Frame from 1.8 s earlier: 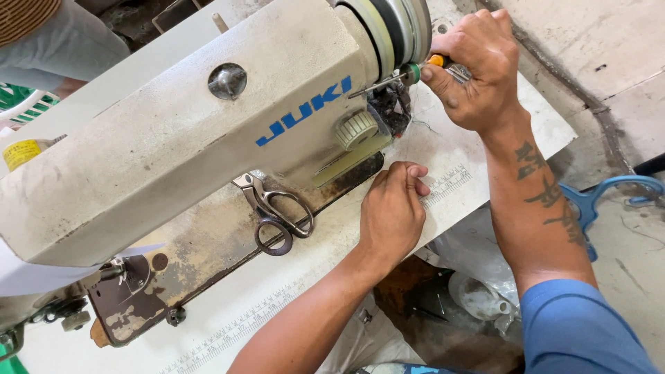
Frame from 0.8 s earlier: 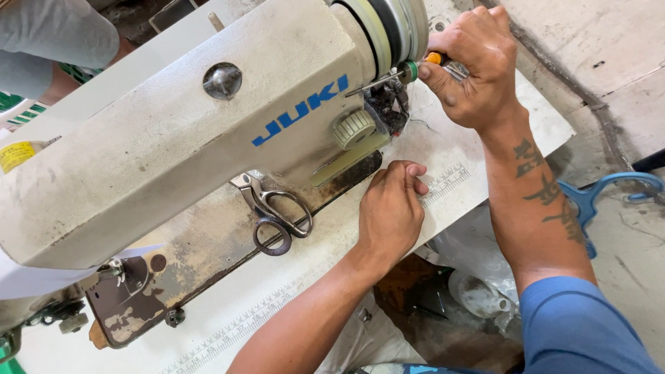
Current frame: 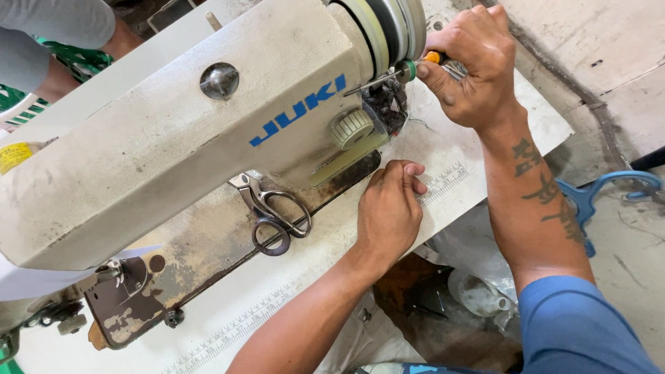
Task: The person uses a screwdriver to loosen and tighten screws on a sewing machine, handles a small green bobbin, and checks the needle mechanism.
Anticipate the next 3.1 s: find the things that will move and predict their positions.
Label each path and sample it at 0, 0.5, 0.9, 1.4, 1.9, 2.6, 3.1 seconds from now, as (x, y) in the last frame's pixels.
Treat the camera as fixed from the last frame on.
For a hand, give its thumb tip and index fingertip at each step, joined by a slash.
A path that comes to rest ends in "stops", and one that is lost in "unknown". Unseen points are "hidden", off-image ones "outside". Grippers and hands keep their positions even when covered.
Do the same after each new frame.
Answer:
orange-handled screwdriver: (429, 58) (430, 59) (430, 59) (431, 59) (465, 81) (599, 278) hidden
small green bobbin: (407, 71) (408, 72) (409, 71) (408, 71) (437, 83) (344, 280) outside
left hand: (409, 173)/(418, 174) (408, 173)/(418, 173) (408, 175)/(418, 173) (408, 173)/(418, 173) (425, 186)/(410, 155) (379, 341)/(371, 332) outside
right hand: (419, 67)/(429, 54) (419, 67)/(429, 56) (419, 66)/(429, 56) (419, 66)/(430, 54) (449, 92)/(473, 72) (612, 295)/(606, 260) unknown

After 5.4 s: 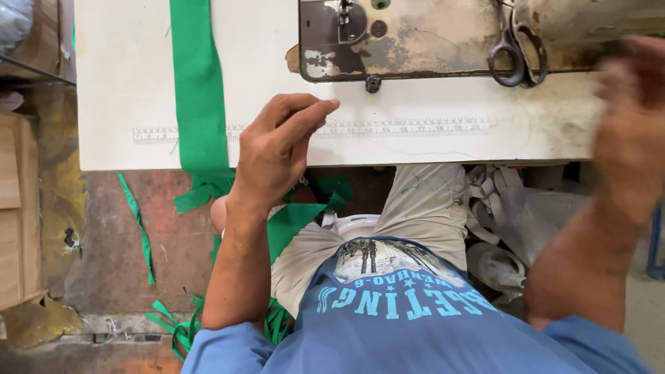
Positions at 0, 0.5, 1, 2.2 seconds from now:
small green bobbin: hidden (333, 116) (362, 103) (401, 138)
metal scissors: (511, 33) (557, 67) (510, 196) (539, 70)
left hand: (309, 113)/(332, 98) (328, 114)/(341, 107) (355, 102)/(366, 69) (394, 141)/(383, 106)
right hand: (611, 88)/(629, 73) (563, 115)/(581, 70) (521, 274)/(535, 197) (401, 163)/(400, 111)

